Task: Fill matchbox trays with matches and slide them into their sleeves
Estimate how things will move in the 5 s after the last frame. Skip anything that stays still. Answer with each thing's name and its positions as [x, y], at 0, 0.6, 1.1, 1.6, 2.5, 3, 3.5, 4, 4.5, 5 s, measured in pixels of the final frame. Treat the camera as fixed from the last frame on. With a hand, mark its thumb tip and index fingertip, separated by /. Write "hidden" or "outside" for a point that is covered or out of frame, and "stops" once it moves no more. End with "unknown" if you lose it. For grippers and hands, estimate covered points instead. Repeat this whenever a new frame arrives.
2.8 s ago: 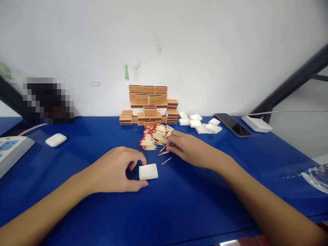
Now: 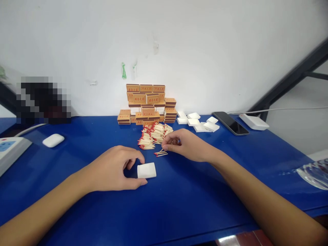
white matchbox tray: [147, 171] [147, 171] [150, 162] [151, 165] [150, 164] [150, 163] [150, 157] [151, 159] stops
small bunch of red-tipped matches: [161, 154] [161, 155] [159, 152] [152, 167] [150, 166] [150, 165] [150, 161] [151, 164] stops
left hand: [145, 182]/[142, 170] [142, 184]/[139, 170] [145, 172]/[142, 163] [146, 173]/[144, 163] [145, 172]/[143, 163] [147, 170]/[144, 161] [146, 165]/[145, 155] [146, 166]/[144, 158] stops
right hand: [163, 147]/[166, 151] [163, 154]/[166, 156] [163, 151]/[167, 155] [157, 164]/[159, 165] [154, 163]/[157, 166] [159, 162]/[158, 166] [157, 157]/[154, 159] [175, 134]/[171, 137] [174, 142]/[177, 144] [174, 139]/[177, 141]

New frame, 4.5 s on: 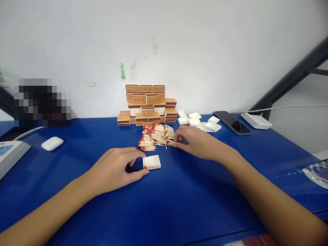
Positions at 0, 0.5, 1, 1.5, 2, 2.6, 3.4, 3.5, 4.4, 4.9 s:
small bunch of red-tipped matches: [171, 143] [172, 140] [153, 165] [152, 164] [151, 164] [151, 164] [153, 165] [153, 165] [153, 165] hidden
small bunch of red-tipped matches: hidden hidden hidden hidden hidden hidden [171, 144] [171, 143] [166, 140] [151, 162]
right hand: [175, 143]/[178, 145] [175, 140]/[178, 143] [158, 163]/[160, 166] [159, 163]/[161, 166] [154, 162]/[156, 164] [154, 162]/[153, 164] [174, 144]/[178, 146] [174, 143]/[178, 145] [171, 140]/[173, 142] [154, 166]/[155, 166]

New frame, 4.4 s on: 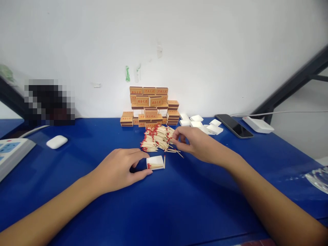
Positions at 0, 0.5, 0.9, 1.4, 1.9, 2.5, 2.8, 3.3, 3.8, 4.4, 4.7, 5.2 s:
small bunch of red-tipped matches: [169, 141] [153, 162] stops
right hand: [173, 141]/[175, 143] [156, 166]/[158, 166] [157, 161]/[156, 163] [155, 159]/[158, 161] [154, 160]/[156, 162] [156, 159]/[157, 160] [159, 161]/[160, 162] [158, 158]/[160, 162] [158, 161]/[157, 161] [157, 163]/[161, 163] [158, 159]/[158, 162] [158, 157]/[157, 159]

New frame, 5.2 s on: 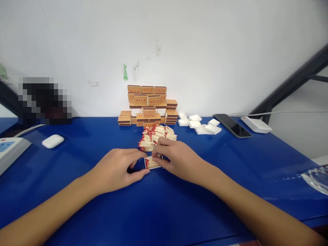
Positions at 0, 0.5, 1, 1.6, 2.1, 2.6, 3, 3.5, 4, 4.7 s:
small bunch of red-tipped matches: hidden hidden hidden hidden hidden [169, 149] [173, 150] [171, 153] stops
right hand: [157, 157]/[155, 159] [164, 160]/[170, 161] [165, 157]/[166, 159] [160, 155]/[161, 157] [157, 159]/[158, 161] [174, 151]/[176, 150] [183, 153]/[183, 155] [172, 154]/[177, 152] [175, 153]/[178, 155] [179, 153]/[181, 155]

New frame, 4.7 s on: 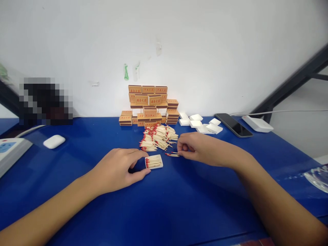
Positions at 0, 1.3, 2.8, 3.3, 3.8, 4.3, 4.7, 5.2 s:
small bunch of red-tipped matches: [173, 155] [173, 156] [155, 163] hidden hidden hidden hidden hidden
small bunch of red-tipped matches: hidden hidden hidden hidden [150, 148] [153, 152] [157, 154] [160, 155]
right hand: [180, 152]/[183, 154] [177, 154]/[179, 155] [162, 164]/[161, 166] [169, 144]/[167, 147] [152, 153]/[149, 148] [157, 151]/[160, 152] [161, 156]/[161, 153] [163, 156]/[166, 158]

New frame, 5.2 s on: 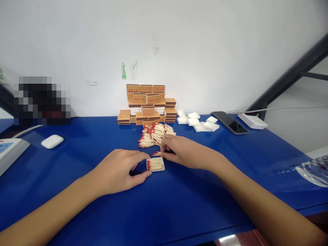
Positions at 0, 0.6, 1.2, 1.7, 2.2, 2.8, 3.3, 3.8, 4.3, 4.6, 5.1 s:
small bunch of red-tipped matches: [158, 154] [168, 154] [157, 161] [155, 162] stops
right hand: [161, 155]/[165, 156] [173, 157]/[175, 158] [165, 160]/[164, 161] [155, 165]/[159, 165] [158, 162]/[161, 164] [158, 163]/[161, 165] [159, 160]/[161, 162] [155, 157]/[158, 160] [157, 160]/[157, 162] [168, 163]/[171, 164] [162, 161]/[162, 162]

